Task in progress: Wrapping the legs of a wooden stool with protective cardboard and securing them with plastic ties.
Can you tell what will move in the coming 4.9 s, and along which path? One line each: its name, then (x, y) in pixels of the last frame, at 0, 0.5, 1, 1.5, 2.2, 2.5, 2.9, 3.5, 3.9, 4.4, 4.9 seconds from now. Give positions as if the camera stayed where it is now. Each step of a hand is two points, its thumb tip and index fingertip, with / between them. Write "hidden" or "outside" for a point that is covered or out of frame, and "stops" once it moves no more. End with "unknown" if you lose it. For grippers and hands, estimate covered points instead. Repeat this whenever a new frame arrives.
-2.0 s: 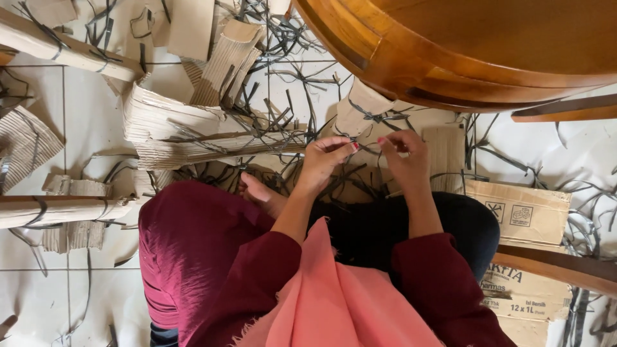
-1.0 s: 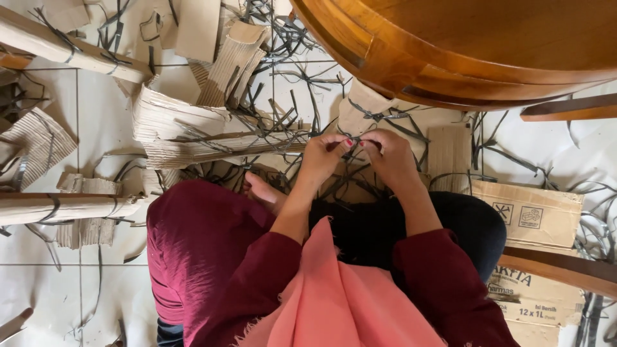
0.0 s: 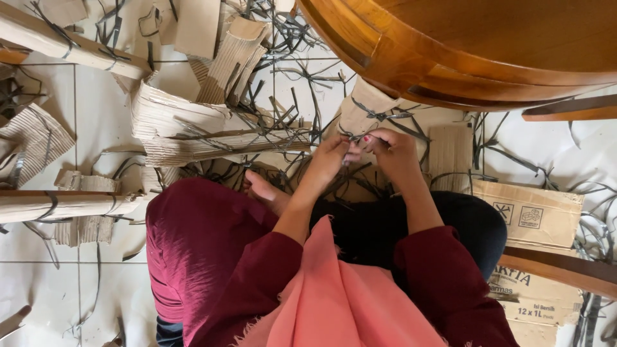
right hand: (368, 139)/(366, 144) (375, 132)/(370, 140) (380, 141)/(375, 146) (362, 161)/(358, 169) (365, 143)/(368, 141) (369, 148)/(369, 143) (360, 146)/(361, 143) (358, 145)/(369, 135) (360, 147)/(370, 134) (359, 151)/(369, 145) (369, 145)/(368, 148)

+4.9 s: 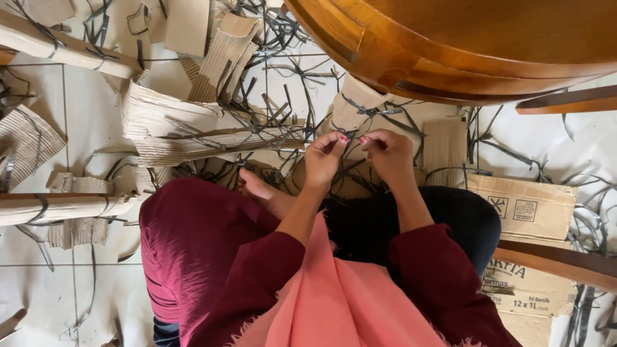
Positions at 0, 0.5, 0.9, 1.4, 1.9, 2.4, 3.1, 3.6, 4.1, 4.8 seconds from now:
black plastic tie: hidden hidden hidden hidden (361, 167) (384, 164) (345, 156) stops
left hand: (345, 138)/(346, 136) (343, 138)/(347, 137) (323, 151)/(320, 137) (331, 179)/(335, 170) (335, 180)/(340, 170) (332, 175)/(338, 164) (309, 130)/(300, 109) (320, 132)/(318, 127) (315, 132)/(318, 126) (297, 138)/(300, 135)
right hand: (361, 140)/(361, 143) (375, 126)/(371, 125) (373, 159)/(368, 158) (353, 156)/(359, 157) (380, 145)/(396, 130) (395, 138)/(392, 144) (384, 117)/(385, 118) (365, 125)/(370, 137) (365, 124)/(371, 136) (359, 137)/(363, 142)

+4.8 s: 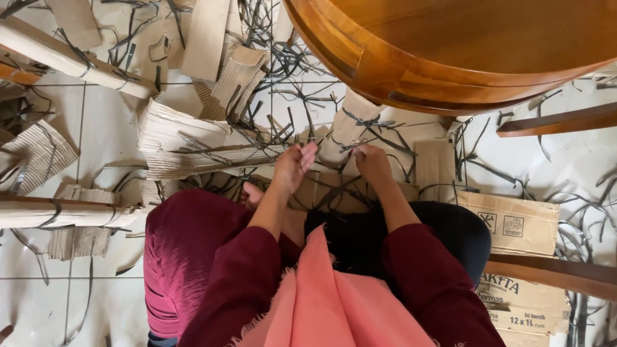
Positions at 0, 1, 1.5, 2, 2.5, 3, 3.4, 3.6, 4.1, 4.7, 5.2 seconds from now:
black plastic tie: (335, 168) (341, 172) (341, 174) (339, 169) (332, 158) (334, 162) (332, 160) (332, 158) (335, 159) stops
left hand: (295, 149)/(298, 146) (336, 169)/(339, 173) (347, 176)/(348, 171) (333, 168)/(334, 166) (337, 158)/(327, 139) (329, 159)/(330, 164) (323, 156)/(325, 159) (316, 150)/(319, 151) (308, 146)/(303, 149) (332, 157)/(335, 157) (328, 158)/(330, 155)
right hand: (352, 149)/(357, 153) (353, 182)/(349, 184) (337, 186)/(342, 192) (336, 174)/(344, 164) (343, 170)/(332, 166) (342, 167)/(339, 166) (341, 165)/(338, 160) (340, 162)/(338, 158) (348, 152)/(347, 152) stops

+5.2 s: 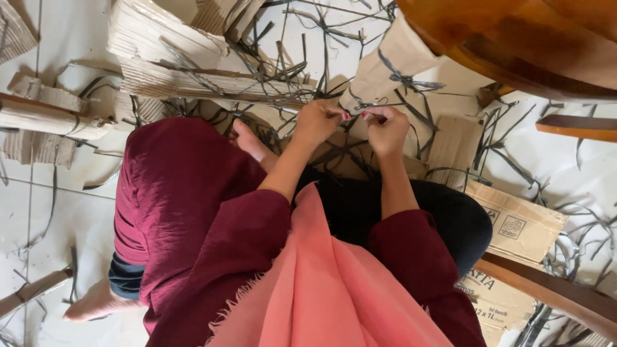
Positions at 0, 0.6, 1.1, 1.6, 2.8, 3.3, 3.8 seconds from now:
left hand: (343, 118)/(346, 115) (355, 119)/(350, 115) (356, 120)/(352, 115) (352, 122)/(353, 119) (345, 126)/(346, 120) (347, 122)/(346, 118) (349, 120)/(349, 121)
right hand: (369, 115)/(366, 111) (356, 136)/(356, 134) (359, 130)/(362, 123) (348, 125)/(354, 119) (348, 125)/(353, 122) (352, 126)/(354, 127) (359, 125)/(364, 122)

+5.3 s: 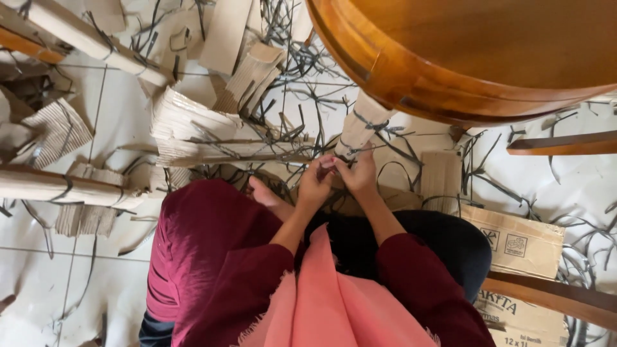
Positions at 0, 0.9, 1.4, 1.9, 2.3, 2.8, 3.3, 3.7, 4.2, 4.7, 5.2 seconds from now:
round wooden stool: (477, 46) (504, 22) (554, 16) (565, 18) (544, 22) (527, 42) (546, 19) (500, 3) outside outside outside
left hand: (334, 175)/(332, 157) (366, 186)/(376, 159) (402, 194)/(413, 172) (401, 193)/(415, 176) (342, 133)/(334, 105) (365, 78)/(361, 57) (348, 85)/(346, 65) (325, 115)/(310, 90) (332, 118)/(310, 100) (365, 143)/(342, 131) (393, 147)/(351, 127)
right hand: (332, 160)/(358, 136) (373, 163)/(392, 147) (416, 177)/(428, 157) (424, 178)/(445, 170) (419, 165)/(449, 178) (418, 171)/(447, 190) (419, 176)/(438, 174) (426, 168)/(439, 172) (429, 135)/(450, 134) (343, 172)/(383, 146) (337, 159)/(360, 146)

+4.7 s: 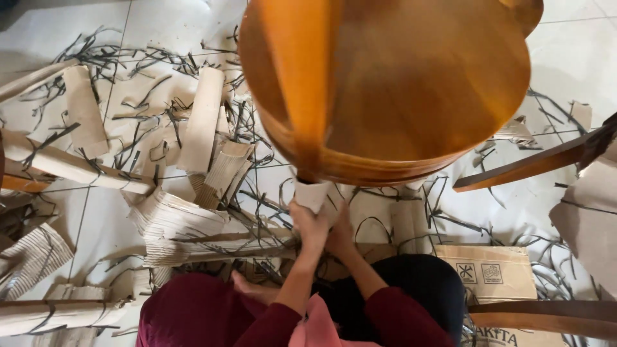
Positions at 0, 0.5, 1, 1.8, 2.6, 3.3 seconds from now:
round wooden stool: (386, 77) (398, 74) (390, 100) (384, 93) stops
black plastic tie: hidden hidden hidden (276, 229) (263, 194) (305, 246)
left hand: (323, 205)/(300, 198) (345, 205)/(307, 193) (288, 260)/(281, 238) (284, 274)/(285, 266) (278, 272)/(281, 263) (279, 256)/(282, 240)
right hand: (313, 231)/(344, 200) (303, 222)/(321, 206) (288, 217)/(310, 201) (280, 233)/(281, 223) (275, 202)/(279, 204) (331, 242)/(333, 237)

